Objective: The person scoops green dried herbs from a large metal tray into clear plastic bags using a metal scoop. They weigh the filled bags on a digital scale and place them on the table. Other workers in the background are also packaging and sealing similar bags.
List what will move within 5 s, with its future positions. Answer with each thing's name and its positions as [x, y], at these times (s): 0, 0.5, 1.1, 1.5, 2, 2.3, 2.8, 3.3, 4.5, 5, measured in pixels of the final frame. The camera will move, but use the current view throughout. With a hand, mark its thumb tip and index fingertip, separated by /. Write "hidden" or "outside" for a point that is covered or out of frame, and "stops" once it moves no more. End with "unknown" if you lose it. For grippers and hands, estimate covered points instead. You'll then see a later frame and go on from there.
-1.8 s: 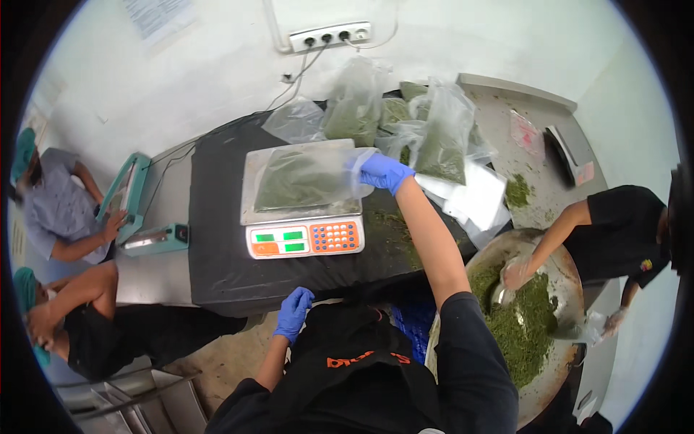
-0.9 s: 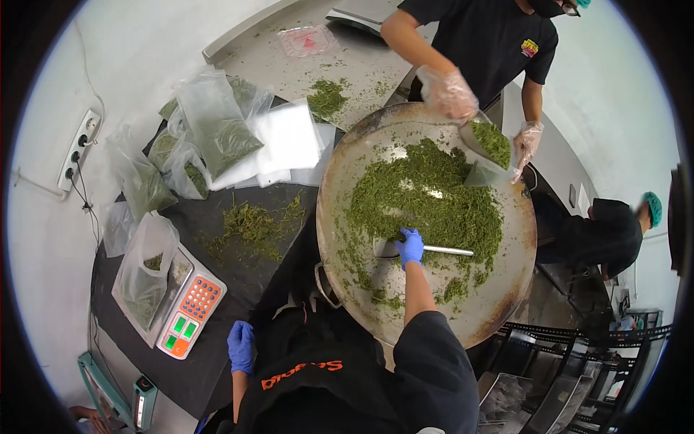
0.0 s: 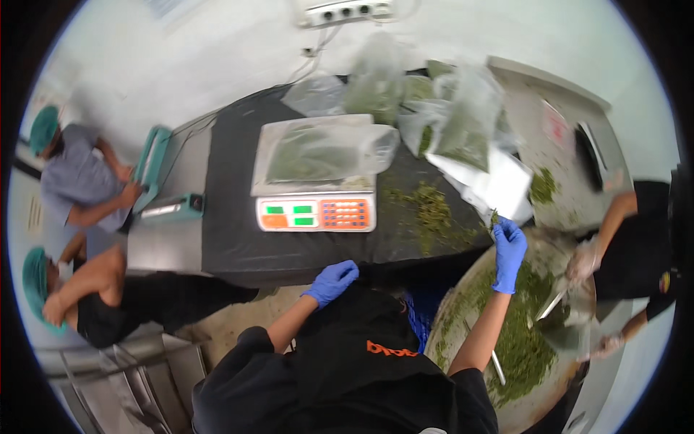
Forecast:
clear plastic bag of green herbs: [325, 153] [325, 153] [325, 153] [325, 153] [325, 153] [315, 153] [299, 151] [234, 98] [139, 108] [139, 108]
clear plastic bag of green herbs: [375, 81] [375, 81] [375, 81] [375, 81] [375, 81] [375, 81] [375, 81] [375, 81] [387, 96] [343, 36]
pinch of green herbs: [494, 219] [487, 253] [477, 285] [505, 281] [390, 149] hidden hidden hidden hidden hidden
left hand: [357, 272]/[353, 273] [344, 273]/[341, 274] [342, 274]/[340, 278] [349, 270]/[347, 275] [329, 269]/[328, 273] [321, 273]/[320, 275] [354, 171]/[339, 140] [196, 66]/[197, 74] [382, 63]/[376, 63] [285, 5]/[293, 11]
right hand: [495, 227]/[499, 219] [512, 271]/[510, 275] [475, 287]/[485, 281] [506, 283]/[508, 278] [391, 155]/[386, 144] [382, 156]/[376, 144] [503, 299]/[499, 302] [482, 341]/[466, 350] [482, 333]/[481, 341] [490, 313]/[491, 322]

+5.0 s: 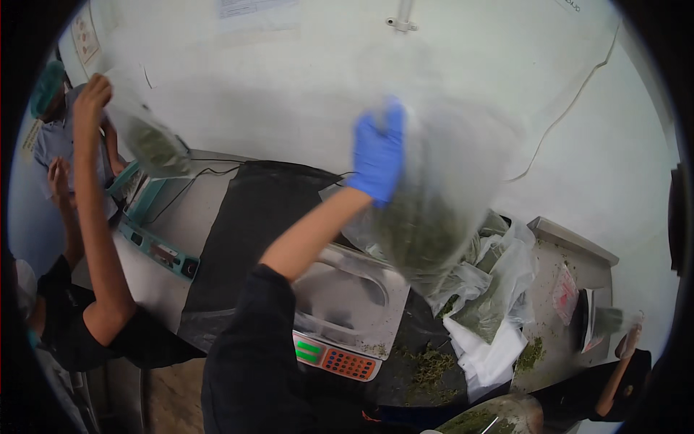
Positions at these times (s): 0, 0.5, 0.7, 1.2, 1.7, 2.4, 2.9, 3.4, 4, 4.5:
clear plastic bag of green herbs: [439, 195] [250, 170] [248, 165] [270, 176] stops
clear plastic bag of green herbs: [460, 243] [460, 243] [460, 243] [460, 243] [473, 214] [246, 206] [266, 218] stops
large clear plastic bag of green herbs: [499, 288] [499, 288] [499, 288] [499, 288] [499, 288] [499, 288] [499, 288] [500, 286] [559, 254] [214, 228]
left hand: [392, 109]/[394, 116] [242, 127]/[243, 116] [241, 136]/[238, 132] [442, 243]/[461, 223] [463, 194]/[460, 191] [229, 167]/[235, 165] [448, 244]/[454, 210] [520, 235]/[515, 232] [512, 98]/[535, 124] [193, 154]/[211, 155]

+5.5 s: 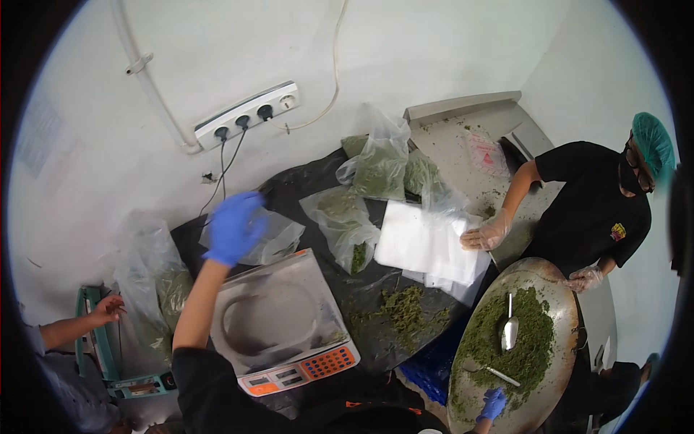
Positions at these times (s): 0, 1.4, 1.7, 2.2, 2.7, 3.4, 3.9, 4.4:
bunch of clear bags of green herbs: [375, 158] [325, 173] [140, 293] [114, 314] [117, 307] [117, 307] [117, 307] hidden
small clear plastic bag of green herbs: [427, 179] [427, 179] [427, 179] [427, 179] [427, 179] [437, 155] [210, 330] [156, 336]
left hand: [261, 218]/[260, 201] [271, 53]/[293, 60] [60, 260]/[66, 237] [88, 304]/[91, 298] [300, 209]/[302, 187] [418, 99]/[415, 101] [110, 305]/[107, 271] [111, 287]/[112, 280]
right hand: [502, 387]/[491, 392] [496, 326]/[493, 334] [495, 330]/[491, 339] [491, 375]/[483, 380] [487, 389]/[490, 388] [490, 404]/[486, 404] [497, 354]/[498, 352] [493, 370]/[499, 365]

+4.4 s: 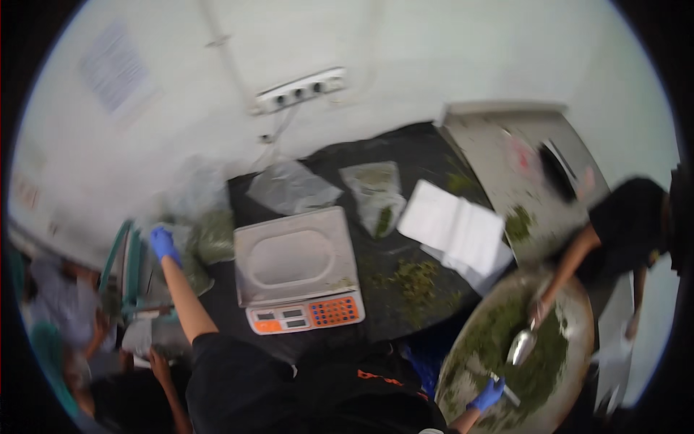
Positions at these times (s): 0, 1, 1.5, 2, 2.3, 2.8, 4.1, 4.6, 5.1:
small clear plastic bag of green herbs: [186, 260] [202, 293] stops
stack of empty plastic bags: [452, 227] [472, 230] [449, 221] [443, 218] [435, 212] [432, 210] [434, 212] [432, 211] [443, 216]
left hand: [159, 210]/[162, 206] [474, 226]/[475, 224] [417, 212]/[411, 208] [406, 210]/[390, 203] [396, 195]/[391, 189] [401, 180]/[390, 183] [409, 193]/[401, 186] [413, 192]/[408, 191] [430, 189]/[424, 186]
right hand: [495, 378]/[503, 376] [519, 355]/[516, 353] [489, 364]/[480, 363] [464, 417]/[456, 414] [465, 420]/[457, 417] [465, 417]/[458, 415] [506, 362]/[507, 363] [497, 360]/[497, 362] [446, 283]/[454, 275]

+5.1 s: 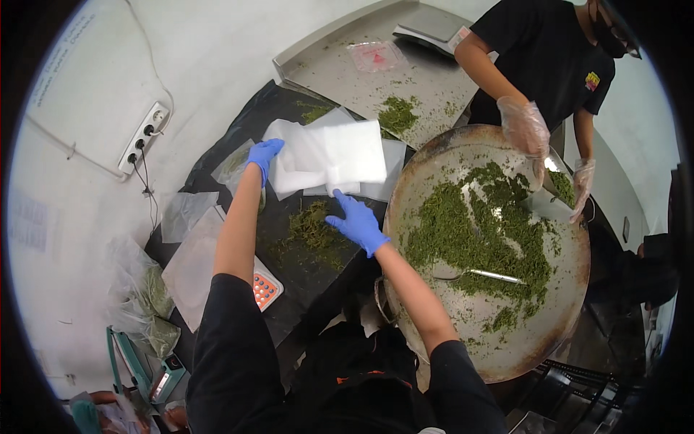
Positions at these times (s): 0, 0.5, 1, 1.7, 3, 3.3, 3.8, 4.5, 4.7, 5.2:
clear plastic bag: hidden [362, 159] [374, 260] [372, 302] [373, 282] [354, 297] [354, 295] [342, 306] [347, 309] [334, 317]
long-handled metal spatula: [479, 273] [479, 273] [479, 273] [479, 273] [474, 272] [468, 273] [574, 294] [574, 310] [520, 287] [506, 262]
left hand: [281, 142]/[279, 143] [355, 190]/[338, 171] [381, 285]/[385, 278] [345, 285]/[355, 284] [354, 285]/[356, 254] [353, 300]/[343, 266] [364, 300]/[341, 258] [342, 303]/[316, 264] [346, 300]/[318, 261] [329, 305]/[300, 273]
right hand: [334, 213]/[339, 201] [357, 185]/[362, 184] [409, 255]/[413, 245] [419, 311]/[413, 299] [504, 283]/[504, 277] [490, 267]/[489, 273] [583, 288]/[581, 290] [579, 302]/[581, 301] [534, 284]/[533, 287] [520, 260]/[520, 265]

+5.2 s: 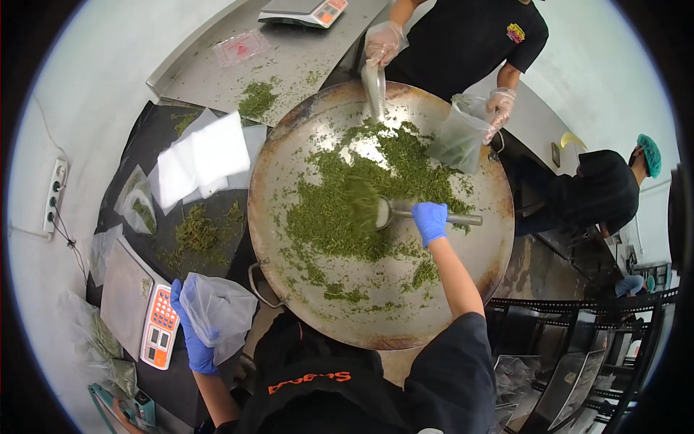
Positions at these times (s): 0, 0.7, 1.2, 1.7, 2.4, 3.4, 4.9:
clear plastic bag: [218, 315] [211, 306] [216, 248] [308, 224] [358, 235] [257, 211] [348, 230]
long-handled metal spatula: [412, 214] [408, 246] [383, 221] [433, 248] [444, 223] [493, 218] [458, 236]
left hand: [206, 304]/[179, 281] [207, 322]/[188, 299] [220, 264]/[194, 208] [320, 245]/[306, 178] [360, 263]/[364, 200] [247, 229]/[236, 197] [350, 250]/[340, 191]
right hand: [424, 208]/[426, 214] [412, 239]/[417, 246] [389, 211]/[395, 221] [447, 240]/[449, 257] [426, 224]/[428, 225] [502, 211]/[500, 214] [456, 228]/[457, 236]

